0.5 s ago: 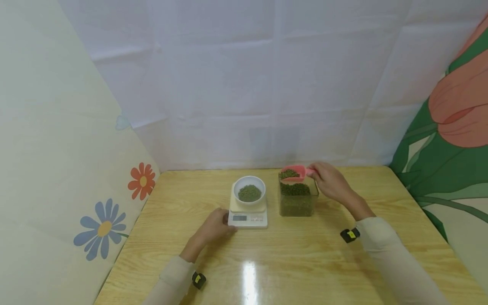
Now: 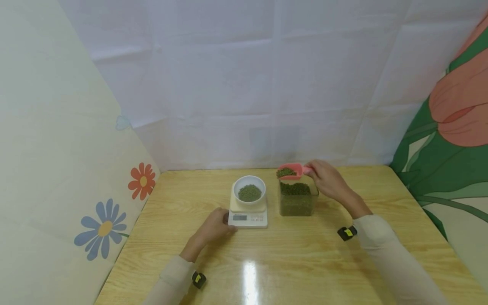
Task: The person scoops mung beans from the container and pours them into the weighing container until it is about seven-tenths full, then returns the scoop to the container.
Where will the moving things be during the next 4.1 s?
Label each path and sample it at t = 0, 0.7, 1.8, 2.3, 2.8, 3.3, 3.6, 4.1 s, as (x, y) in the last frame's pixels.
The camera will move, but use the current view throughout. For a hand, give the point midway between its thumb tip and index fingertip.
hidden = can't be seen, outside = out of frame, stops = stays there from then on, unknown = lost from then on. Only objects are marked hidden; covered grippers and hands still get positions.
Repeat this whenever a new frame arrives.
pink plastic scoop: (294, 171) (288, 171) (276, 174) (273, 176) (268, 176) stops
right hand: (308, 172) (302, 172) (290, 175) (285, 176) (280, 176) (277, 177) stops

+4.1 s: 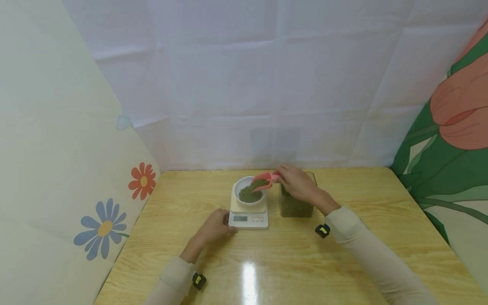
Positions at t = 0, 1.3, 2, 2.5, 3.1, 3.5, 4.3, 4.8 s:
pink plastic scoop: (266, 180) (267, 179) (266, 180) (266, 180) (271, 179) (275, 177) (289, 175) (295, 173)
right hand: (276, 179) (277, 178) (277, 179) (277, 179) (283, 178) (288, 176) (302, 174) (309, 173)

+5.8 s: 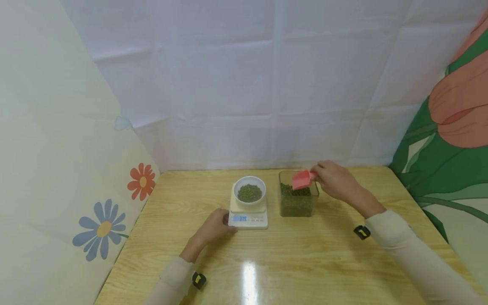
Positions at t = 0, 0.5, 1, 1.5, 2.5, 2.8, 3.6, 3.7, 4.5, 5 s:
pink plastic scoop: (303, 179) (303, 182) (302, 183) (300, 183) (297, 185) stops
right hand: (316, 178) (314, 180) (312, 182) (310, 184) (306, 184) (305, 184) (300, 183) stops

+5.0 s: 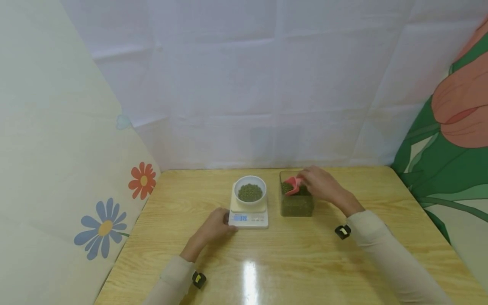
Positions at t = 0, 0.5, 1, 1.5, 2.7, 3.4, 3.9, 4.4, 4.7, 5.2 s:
pink plastic scoop: (294, 185) (295, 184) (296, 183) (298, 182) (299, 177) (301, 175) (297, 171) (290, 171) (286, 171) (281, 172)
right hand: (302, 182) (304, 180) (306, 180) (309, 180) (314, 176) (315, 175) (311, 171) (303, 171) (299, 171) (294, 172)

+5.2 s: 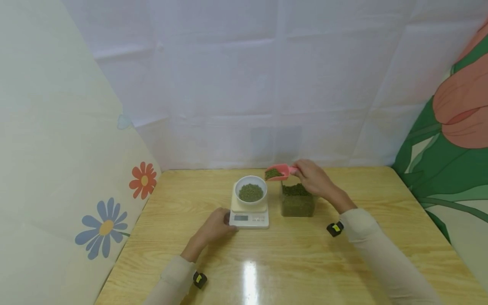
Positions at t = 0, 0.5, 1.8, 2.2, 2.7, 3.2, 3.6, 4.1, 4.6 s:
pink plastic scoop: (281, 172) (277, 172) (270, 176) (269, 178) stops
right hand: (294, 172) (290, 172) (282, 176) stops

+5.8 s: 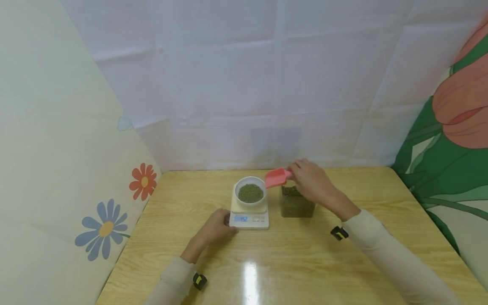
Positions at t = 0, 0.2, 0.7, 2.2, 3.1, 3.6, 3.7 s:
pink plastic scoop: (278, 177) (280, 176) (289, 175) (306, 180) (303, 185) stops
right hand: (290, 176) (294, 175) (304, 175) (318, 178) (314, 185) stops

